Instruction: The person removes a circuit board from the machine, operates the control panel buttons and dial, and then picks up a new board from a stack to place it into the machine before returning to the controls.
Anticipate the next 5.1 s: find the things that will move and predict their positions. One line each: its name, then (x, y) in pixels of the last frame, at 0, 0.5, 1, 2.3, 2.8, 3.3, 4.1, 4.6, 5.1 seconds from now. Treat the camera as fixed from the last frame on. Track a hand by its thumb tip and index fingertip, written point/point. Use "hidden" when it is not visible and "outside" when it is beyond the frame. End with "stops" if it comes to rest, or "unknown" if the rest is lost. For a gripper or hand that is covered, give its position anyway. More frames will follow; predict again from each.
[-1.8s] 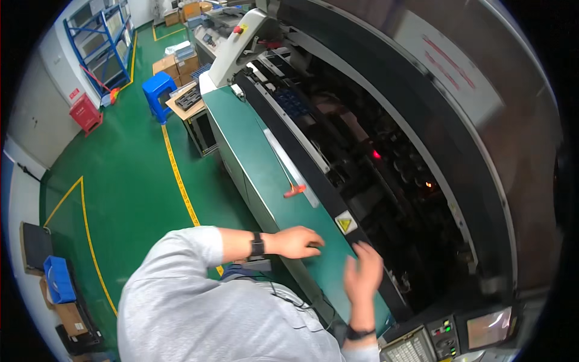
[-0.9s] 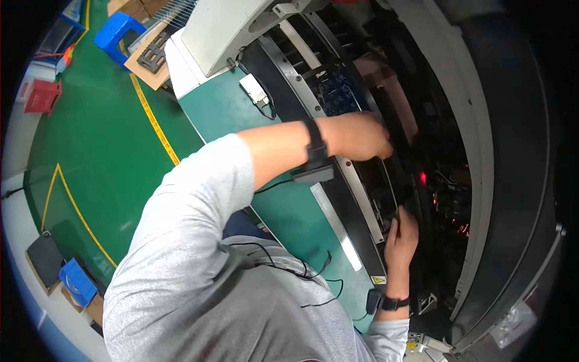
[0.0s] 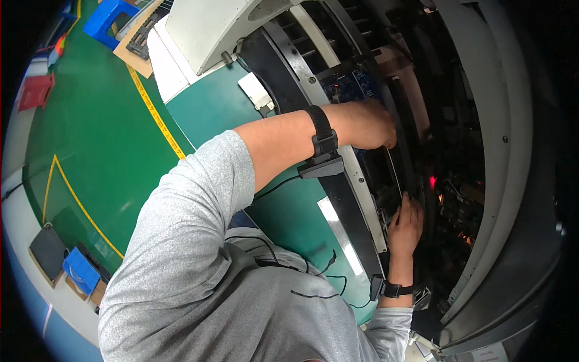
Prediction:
red T-handle hex key: (396, 177) (395, 178) (397, 175) (384, 205) (282, 221) (329, 232) stops
left hand: (382, 137)/(389, 141) (380, 134)/(389, 139) (375, 131)/(378, 132) (355, 185)/(360, 176) (234, 207)/(248, 205) (296, 184)/(310, 183) (357, 269)/(361, 265) (360, 275)/(362, 270) (360, 277)/(363, 272)
right hand: (402, 209)/(406, 192) (398, 204)/(406, 190) (412, 180)/(397, 183) (407, 181)/(400, 179) (388, 168)/(387, 166) (394, 314)/(397, 309) (411, 337)/(416, 336) stops

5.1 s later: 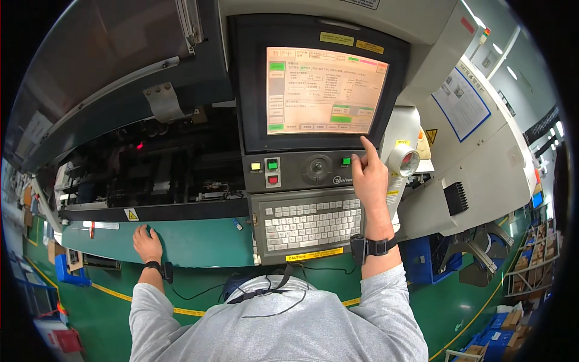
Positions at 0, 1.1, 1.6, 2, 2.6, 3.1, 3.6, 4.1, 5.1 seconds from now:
right hand: (356, 157)/(363, 141) (317, 169)/(321, 164) (320, 166)/(323, 164) (320, 166)/(323, 164) (318, 168)/(323, 164) (317, 169)/(324, 163) (319, 169)/(325, 163) (306, 204)/(319, 183) (315, 171)/(326, 153)

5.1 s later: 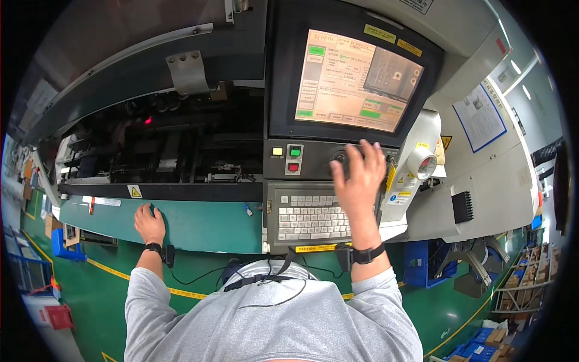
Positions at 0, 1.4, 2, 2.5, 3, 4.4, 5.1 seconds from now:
right hand: (338, 163)/(351, 147) (379, 142)/(400, 127) (379, 142)/(399, 128) unknown

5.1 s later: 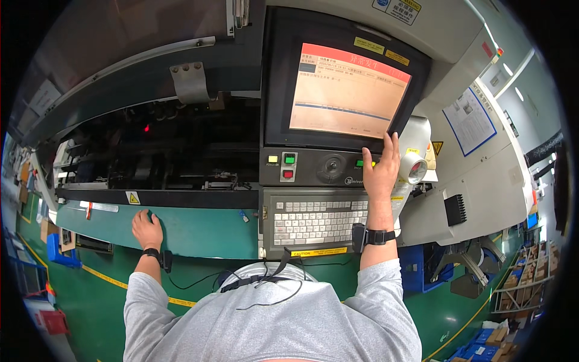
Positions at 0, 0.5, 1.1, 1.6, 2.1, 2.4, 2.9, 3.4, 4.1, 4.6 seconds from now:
right hand: (367, 150)/(384, 135) (372, 150)/(392, 135) (337, 169)/(342, 159) (333, 169)/(337, 158) (332, 170)/(337, 160) (332, 170)/(337, 160) (332, 169)/(336, 163) (336, 167)/(340, 165) (335, 166)/(340, 164) (333, 171)/(340, 163)

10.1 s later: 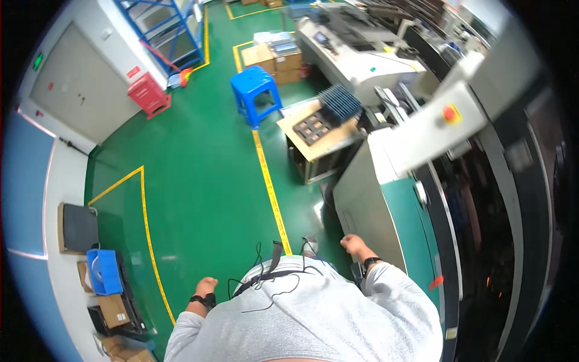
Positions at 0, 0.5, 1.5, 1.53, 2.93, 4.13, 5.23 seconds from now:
blue circuit board panel: hidden hidden (325, 128) (324, 129) (319, 135) (393, 129) (401, 135)
left hand: (216, 281)/(214, 282) (204, 206)/(205, 211) (277, 57)/(275, 59) (282, 57)/(280, 58) (311, 57)/(311, 58) (307, 48)/(308, 49) (310, 60)/(309, 61)
right hand: (340, 243)/(342, 244) (311, 161)/(314, 163) (312, 115)/(314, 121) (313, 116)/(314, 121) (308, 116)/(305, 120) (376, 105)/(376, 104) (291, 109)/(289, 111)

